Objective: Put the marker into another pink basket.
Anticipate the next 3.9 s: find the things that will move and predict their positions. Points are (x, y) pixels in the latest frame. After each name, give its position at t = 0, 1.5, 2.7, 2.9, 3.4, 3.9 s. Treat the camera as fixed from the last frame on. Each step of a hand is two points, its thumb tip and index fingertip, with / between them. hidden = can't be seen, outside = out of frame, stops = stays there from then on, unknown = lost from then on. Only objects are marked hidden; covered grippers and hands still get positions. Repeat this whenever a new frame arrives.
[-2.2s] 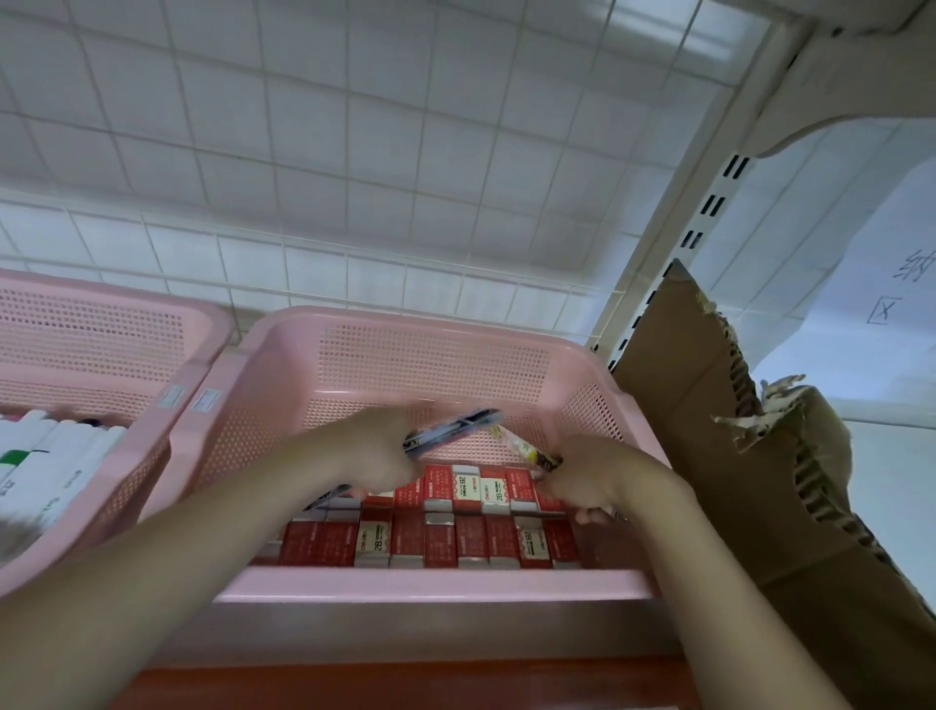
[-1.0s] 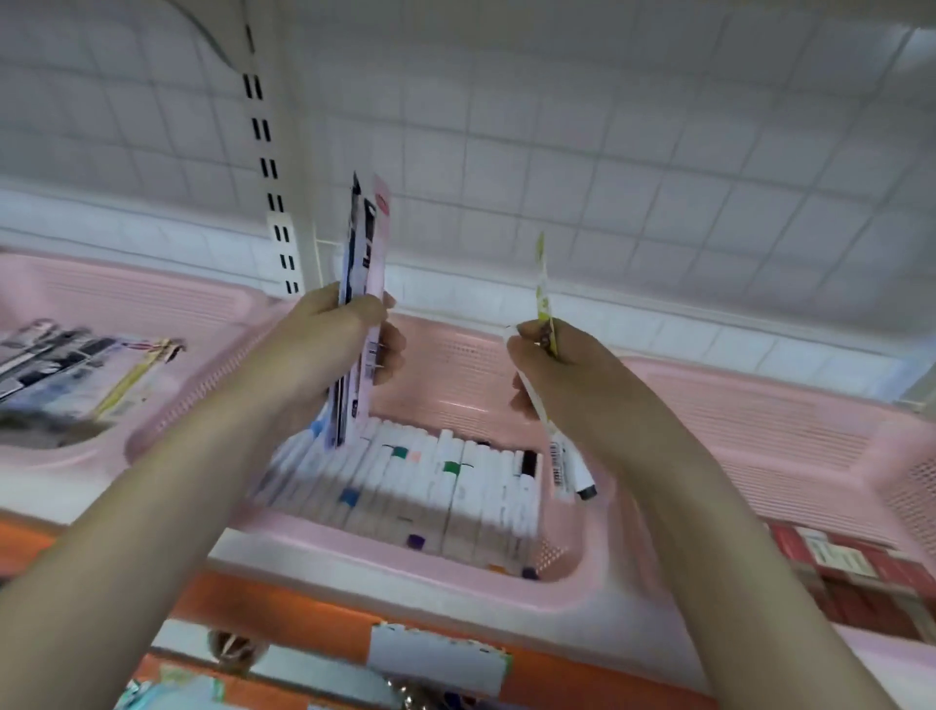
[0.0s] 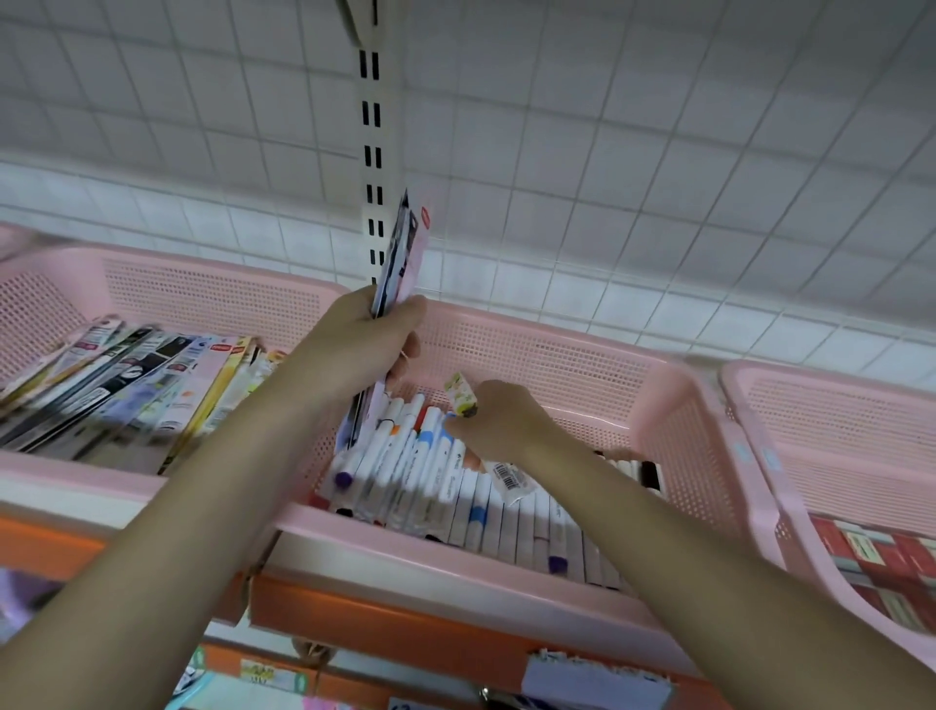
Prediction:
bunch of pen refill packs: (383, 315) outside (36, 337) outside (18, 360) (34, 374)
yellow pen refill pack: (486, 436) (235, 411) (229, 427) (229, 427) hidden hidden
pink pen refill pack: (401, 307) (76, 321) (93, 396) (93, 396) (93, 396) hidden
light blue pen refill pack: hidden hidden (141, 356) (124, 352) (196, 386) (198, 420)
left hand: (418, 295)/(420, 321) (176, 318)/(176, 320) (216, 315)/(232, 330) (195, 334)/(219, 335) (186, 360)/(203, 355) (205, 370)/(137, 380)
right hand: (452, 418)/(468, 435) (252, 403)/(269, 394) (266, 348)/(264, 364) (212, 279)/(227, 329) (250, 311)/(251, 319) (249, 400)/(236, 409)

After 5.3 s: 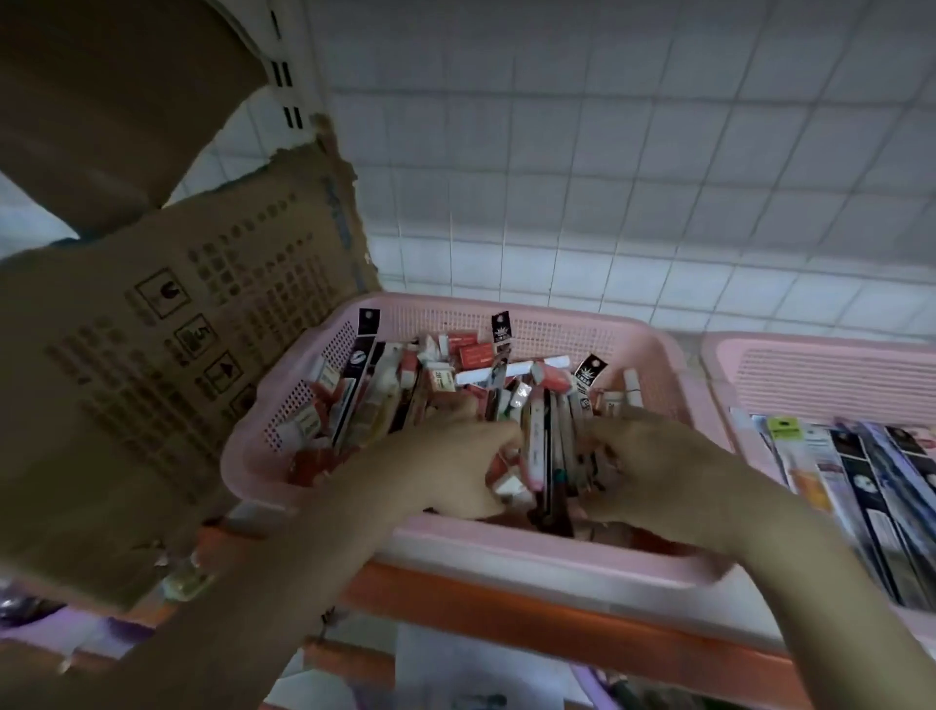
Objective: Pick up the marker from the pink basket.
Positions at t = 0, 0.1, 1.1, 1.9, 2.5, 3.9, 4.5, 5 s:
black-and-white pen refill pack: (500, 359) (500, 359) (521, 391) (469, 352) (478, 370) (432, 411) (411, 315) (443, 335)
bunch of markers and refill packs: hidden hidden hidden (566, 448) (564, 450) (555, 441) (567, 428) (560, 437)
right hand: (561, 504)/(568, 460) (565, 510)/(564, 453) (569, 506)/(558, 460) (514, 449)/(559, 391) (544, 386)/(579, 420) (513, 431)/(544, 429) (525, 405)/(559, 420) (539, 450)/(562, 442)

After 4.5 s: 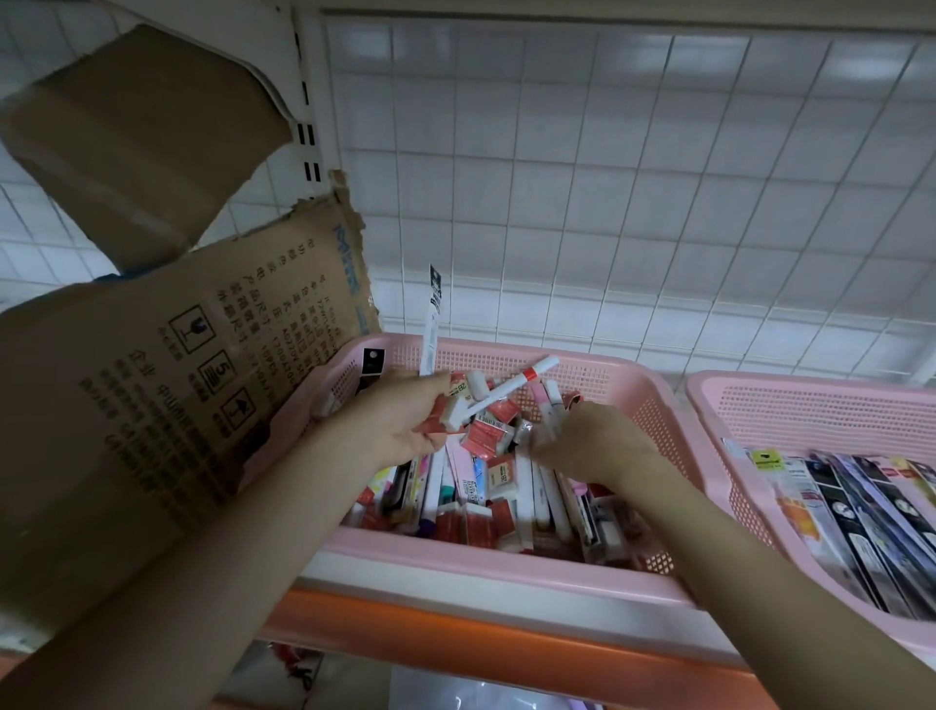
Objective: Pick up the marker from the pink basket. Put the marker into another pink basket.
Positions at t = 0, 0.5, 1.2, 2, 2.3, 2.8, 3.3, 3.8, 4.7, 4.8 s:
black-and-white pen refill pack: (429, 351) (453, 371) (469, 386) (454, 372) (463, 349) (785, 333) outside outside outside outside
bunch of markers and refill packs: (570, 461) (564, 470) (564, 466) (572, 421) (578, 381) outside outside outside outside outside
handful of red erasers: (436, 422) hidden hidden (463, 434) (490, 418) (834, 461) outside outside outside outside
left hand: (453, 376)/(454, 387) (469, 398)/(433, 412) (474, 414)/(430, 373) (464, 394)/(435, 384) (480, 368)/(459, 371) (815, 373)/(793, 401) outside outside outside outside
right hand: (528, 440)/(563, 453) (544, 484)/(567, 475) (527, 463)/(571, 470) (544, 437)/(558, 430) (545, 398)/(556, 374) outside outside outside outside outside

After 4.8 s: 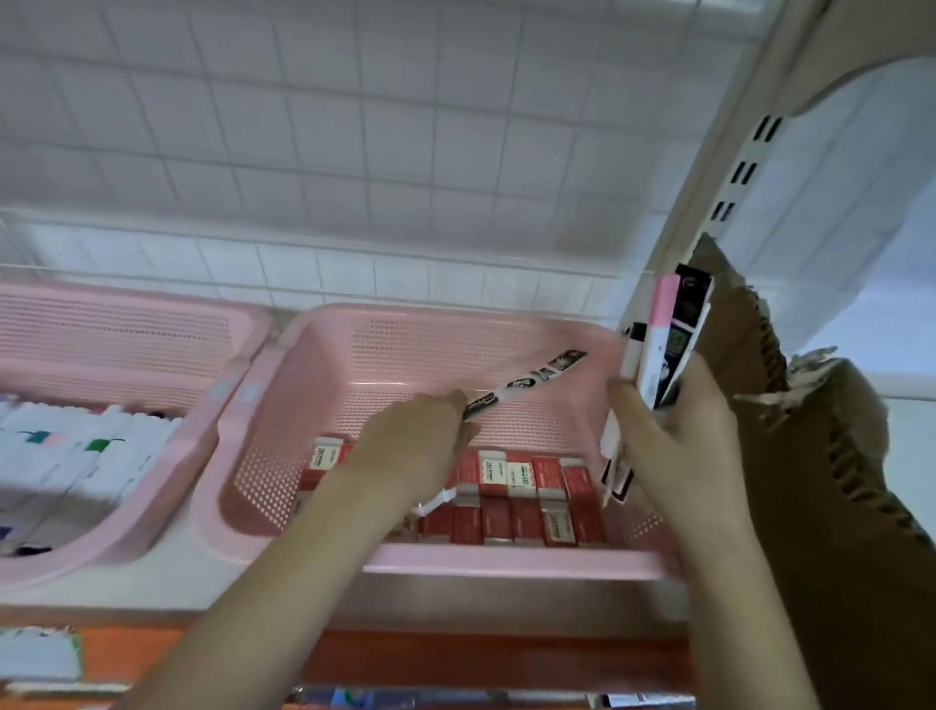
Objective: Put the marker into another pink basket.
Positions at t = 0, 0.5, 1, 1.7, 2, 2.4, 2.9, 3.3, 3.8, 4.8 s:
black-and-white pen refill pack: (494, 398) (355, 312) (242, 283) (366, 330) (381, 443) (397, 388) (402, 371) (383, 427) (415, 429) (405, 386)
bunch of markers and refill packs: (658, 373) (551, 366) (435, 369) (435, 375) (497, 355) (508, 354) (493, 369) (491, 354) (539, 308) (519, 349)
handful of red erasers: (436, 501) (372, 478) (372, 478) (372, 478) (378, 473) (373, 467) (377, 464) (384, 467) (402, 459) (391, 414)
white marker with black band: (623, 388) (524, 373) (416, 365) (412, 370) (473, 362) (475, 372) (477, 383) (478, 366) hidden hidden
left hand: (478, 406)/(463, 402) (342, 342)/(349, 365) (240, 308)/(263, 366) (359, 375)/(356, 366) (377, 511)/(378, 453) (407, 431)/(385, 404) (399, 401)/(392, 409) (367, 504)/(365, 454) (415, 486)/(398, 457) (352, 377)/(361, 378)
right hand: (616, 377)/(627, 374) (517, 366)/(535, 383) (398, 356)/(394, 362) (389, 373)/(392, 364) (465, 345)/(465, 349) (476, 360)/(494, 358) (457, 362)/(453, 348) (463, 349)/(465, 364) (506, 324)/(516, 318) (488, 365)/(499, 358)

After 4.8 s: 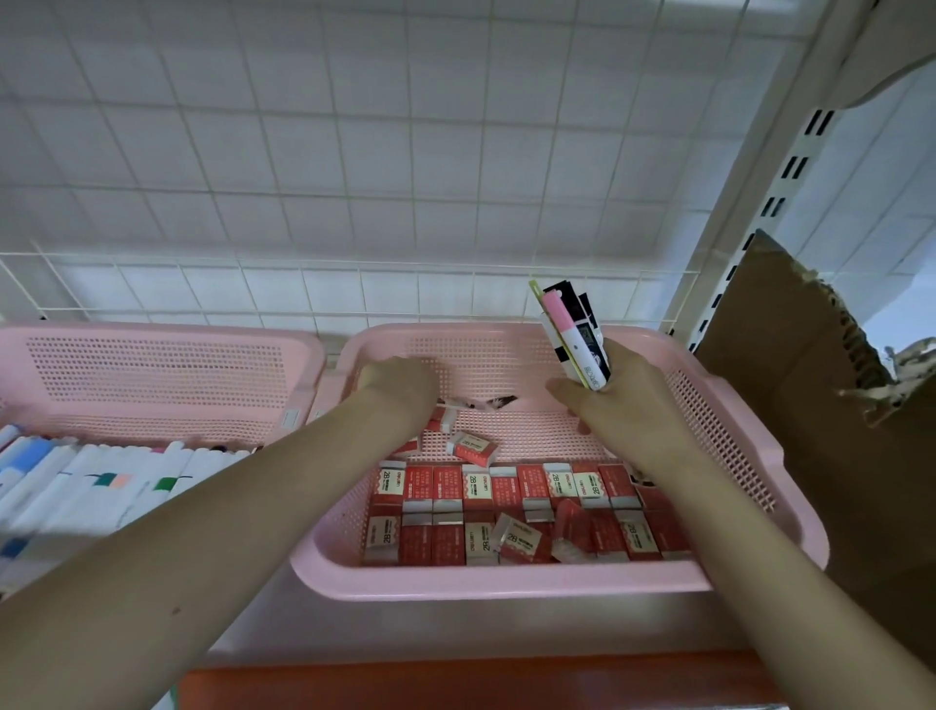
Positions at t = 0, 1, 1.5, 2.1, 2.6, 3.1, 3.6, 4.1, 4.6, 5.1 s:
black-and-white pen refill pack: (456, 403) (459, 382) (481, 436) (463, 370) (489, 383) (441, 373) (493, 393) (487, 403) (405, 346) (310, 328)
bunch of markers and refill packs: (582, 359) (571, 355) (572, 464) (629, 411) (548, 417) (501, 418) (533, 419) (577, 423) (516, 402) (520, 430)
handful of red erasers: (442, 432) (423, 444) (427, 444) (434, 444) (430, 445) (426, 445) (432, 449) (439, 453) (408, 443) (408, 443)
left hand: (404, 398)/(411, 398) (435, 423)/(451, 386) (499, 475)/(488, 471) (483, 417)/(470, 413) (462, 423)/(453, 423) (448, 399)/(434, 411) (477, 450)/(467, 433) (476, 419)/(465, 422) (404, 346)/(387, 377) (300, 340)/(306, 376)
right hand: (550, 377)/(562, 369) (547, 375)/(554, 368) (532, 517)/(569, 499) (590, 421)/(620, 430) (515, 432)/(537, 415) (470, 455)/(484, 419) (499, 433)/(518, 432) (538, 437)/(559, 444) (487, 415)/(482, 394) (486, 437)/(480, 412)

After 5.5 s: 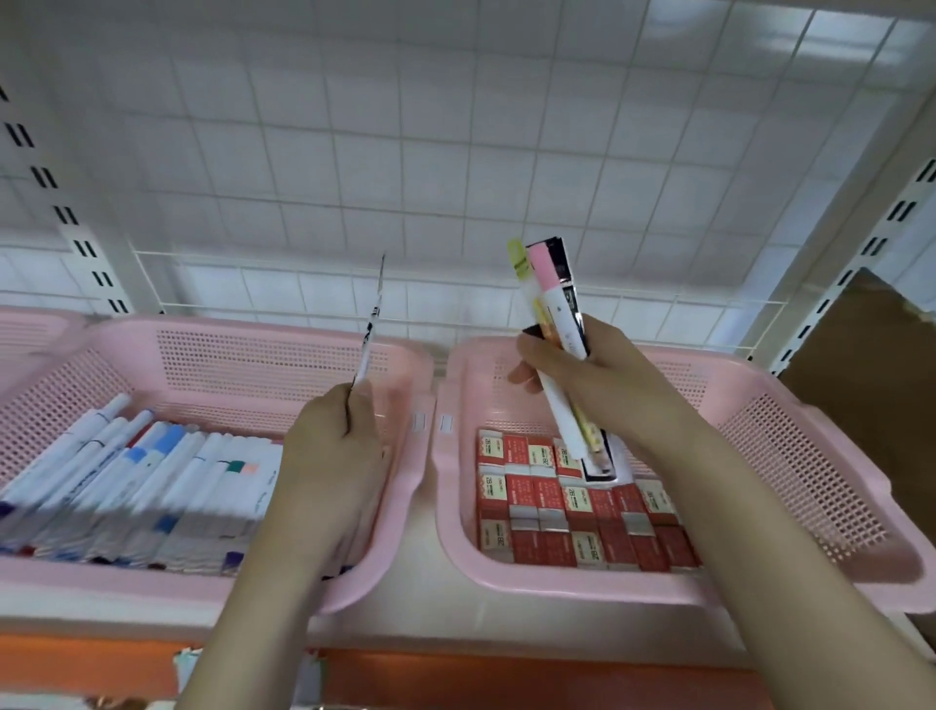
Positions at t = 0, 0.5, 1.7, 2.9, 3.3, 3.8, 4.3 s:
black-and-white pen refill pack: (366, 351) (232, 358) outside (156, 308) (99, 276) (122, 290) (142, 293)
bunch of markers and refill packs: (567, 359) (554, 371) (158, 433) (225, 386) (248, 386) (217, 394) (204, 399)
white marker with black band: (553, 392) (534, 403) (40, 475) (40, 484) stops
black-and-white pen refill pack: hidden hidden (158, 433) (201, 377) (148, 374) (121, 368) (145, 379)
left hand: (353, 375)/(367, 418) (240, 399)/(252, 426) outside (189, 327)/(198, 355) (122, 286)/(132, 298) (178, 281)/(194, 325) (171, 298)/(171, 333)
right hand: (519, 338)/(517, 349) (512, 379)/(552, 417) (132, 421)/(130, 426) (178, 351)/(186, 347) (213, 357)/(212, 360) (167, 369)/(182, 361) (161, 340)/(190, 375)

